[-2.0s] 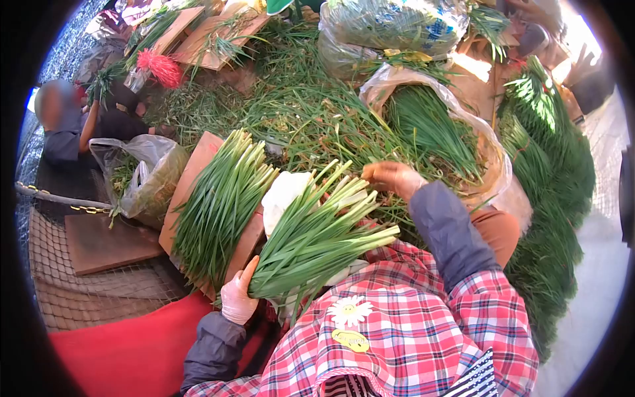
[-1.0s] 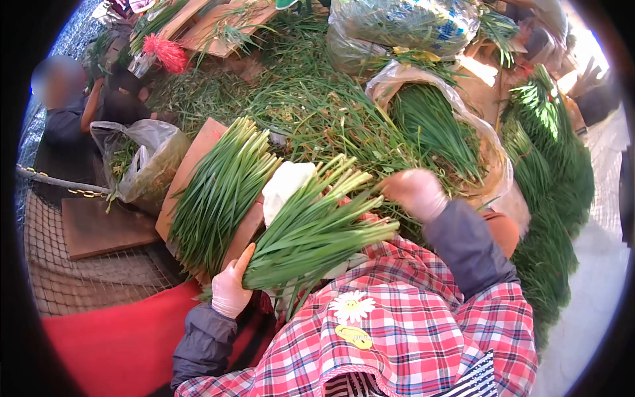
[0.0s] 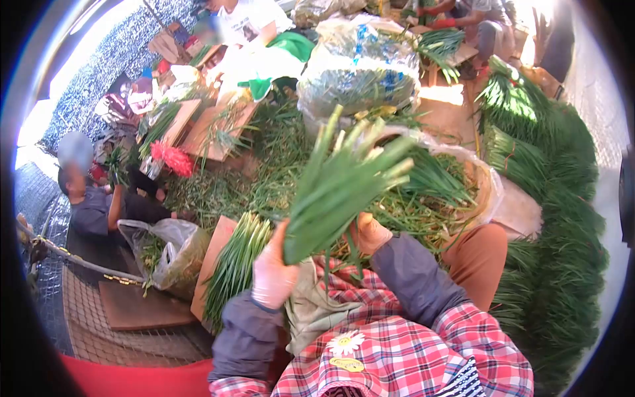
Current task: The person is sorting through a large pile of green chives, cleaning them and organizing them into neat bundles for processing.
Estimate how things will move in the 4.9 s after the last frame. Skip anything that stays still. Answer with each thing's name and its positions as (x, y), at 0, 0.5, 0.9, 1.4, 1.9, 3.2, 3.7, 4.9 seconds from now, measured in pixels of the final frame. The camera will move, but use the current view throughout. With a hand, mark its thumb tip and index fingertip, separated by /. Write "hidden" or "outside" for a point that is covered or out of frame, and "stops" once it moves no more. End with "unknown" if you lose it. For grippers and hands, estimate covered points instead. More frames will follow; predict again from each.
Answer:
bunch of cleaned chives: (327, 198) (355, 193) (373, 213) (333, 254) (323, 272) (255, 213) (270, 219) (311, 189)
left hand: (297, 256)/(280, 219) (344, 264)/(337, 230) (309, 278)/(304, 236) (296, 246)/(299, 217) (307, 248)/(310, 225) (165, 234)/(158, 225) (174, 234)/(165, 222) (315, 267)/(305, 235)
right hand: (371, 220)/(331, 197) (367, 195)/(342, 192) (368, 201)/(355, 200) (352, 275)/(349, 222) (342, 283)/(320, 247) (383, 268)/(372, 272) (336, 221)/(336, 213) (302, 236)/(304, 219)

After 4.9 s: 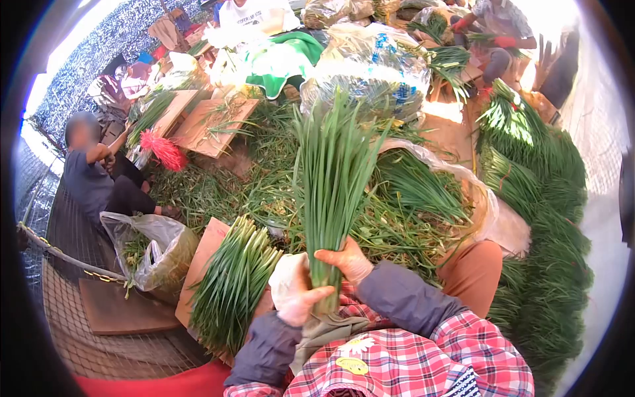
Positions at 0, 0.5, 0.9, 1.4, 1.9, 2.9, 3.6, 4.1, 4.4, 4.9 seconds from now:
bunch of cleaned chives: (329, 203) (325, 226) (305, 250) (294, 255) (297, 253) (303, 251) (306, 259) (306, 261) (308, 265) (310, 260)
left hand: (335, 288)/(321, 253) (331, 312)/(329, 292) (301, 339)/(302, 323) (296, 342)/(300, 325) (299, 338)/(304, 326) (307, 334)/(309, 321) (299, 338)/(300, 324) (300, 337)/(301, 322) (300, 338)/(301, 323) (303, 335)/(301, 318)
right hand: (317, 253)/(317, 234) (333, 285)/(323, 279) (344, 229)/(348, 224) (321, 255)/(325, 240) (316, 265)/(318, 241) (309, 303)/(316, 297) (346, 231)/(342, 220) (334, 248)/(333, 244) (343, 256)/(342, 250) (364, 242)/(364, 228)

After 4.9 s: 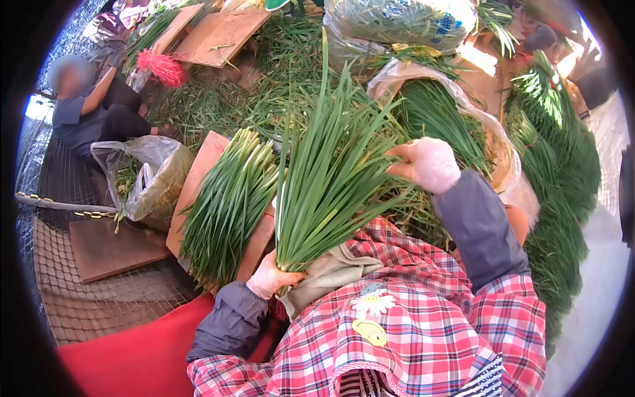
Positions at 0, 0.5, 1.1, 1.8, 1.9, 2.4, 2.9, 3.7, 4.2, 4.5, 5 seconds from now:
bunch of cleaned chives: (322, 184) (327, 182) (324, 185) (318, 189) (318, 190) (325, 184) (322, 170) (321, 174) (328, 174) (327, 179) (324, 181)
right hand: (394, 171)/(394, 154) (335, 246)/(344, 242) (351, 164)/(348, 157) (347, 188)/(339, 181) (343, 188)/(337, 183) (450, 136)/(446, 140) (372, 166)/(367, 151) (361, 152)/(368, 148) (409, 157)/(401, 144) (436, 129)/(428, 128) (374, 192)/(376, 185)

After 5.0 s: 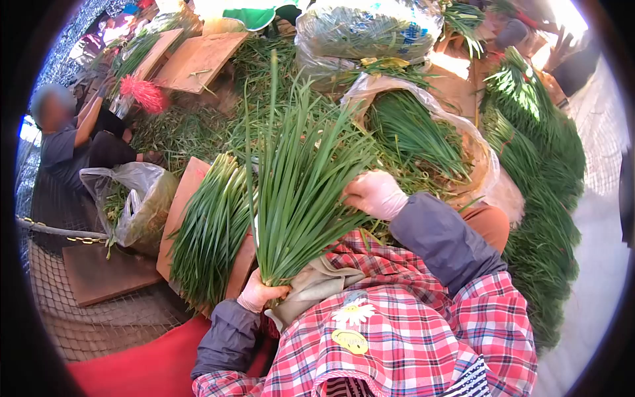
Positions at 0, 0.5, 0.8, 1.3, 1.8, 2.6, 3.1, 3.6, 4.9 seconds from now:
bunch of cleaned chives: (298, 198) (297, 200) (299, 203) (302, 200) (298, 202) (301, 202) (305, 193) (303, 194) (274, 151)
left hand: (288, 290)/(288, 273) (292, 288)/(289, 266) (293, 288)/(290, 267) (294, 289)/(291, 269) (292, 291)/(292, 271) (289, 293)/(289, 273) (291, 289)/(291, 270) (290, 291)/(291, 275) (282, 245)/(265, 209)
right hand: (346, 206)/(348, 199) (321, 244)/(323, 226) (294, 254)/(302, 249) (294, 275)/(303, 268) (335, 250)/(338, 226) (394, 167)/(389, 161) (351, 145)/(349, 141) (372, 191)/(373, 181) (354, 250)/(346, 217)

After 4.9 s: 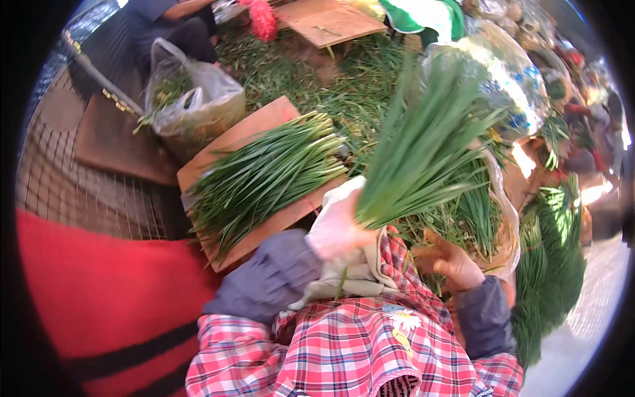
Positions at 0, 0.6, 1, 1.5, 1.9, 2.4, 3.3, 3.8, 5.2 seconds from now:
bunch of cleaned chives: (422, 149) (446, 134) (432, 124) (438, 127) (426, 88) (260, 163) hidden hidden hidden
large stack of cleaned chives: (263, 174) (263, 174) (263, 174) (263, 174) (263, 174) (263, 174) (263, 174) (263, 174) (274, 167)
left hand: (376, 229)/(377, 189) (373, 195)/(364, 155) (271, 155)/(262, 162) (241, 156)/(241, 160) (227, 244)/(225, 248) (269, 237)/(269, 218) (294, 174)/(281, 123) (295, 174)/(276, 130) (297, 130)/(289, 130)
right hand: (438, 264)/(426, 235) (447, 161)/(428, 134) (424, 158)/(408, 133) (430, 163)/(413, 139) (425, 132)/(405, 107) (296, 159)/(275, 136) (341, 96)/(336, 107) (362, 95)/(359, 107) (302, 205)/(308, 190)

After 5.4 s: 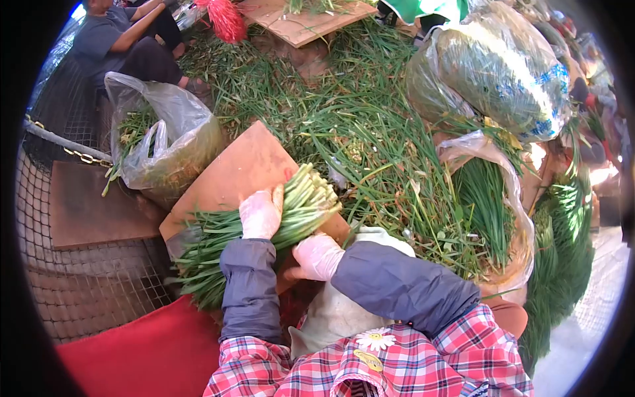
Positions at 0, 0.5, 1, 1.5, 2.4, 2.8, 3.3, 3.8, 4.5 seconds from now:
large stack of cleaned chives: (263, 228) (268, 215) (244, 229) stops
handful of uncleaned chives: hidden hidden (493, 211) (494, 208) (516, 220) (492, 224) (502, 201) (547, 187) (515, 243)
left hand: (280, 189)/(273, 194) (265, 176)/(264, 171) (291, 188)/(286, 164) (455, 260)/(456, 244) (505, 243)/(495, 246) (488, 237)/(488, 242) (508, 253)/(498, 235) (493, 278)/(499, 252) (452, 302)/(465, 260)
right hand: (289, 276)/(309, 261) (304, 260)/(313, 255) (505, 261)/(515, 255) (488, 246)/(508, 224) (513, 236)/(508, 225) (504, 244)/(508, 226) (498, 251)/(496, 243) (545, 265)/(560, 185) (509, 258)/(518, 229)

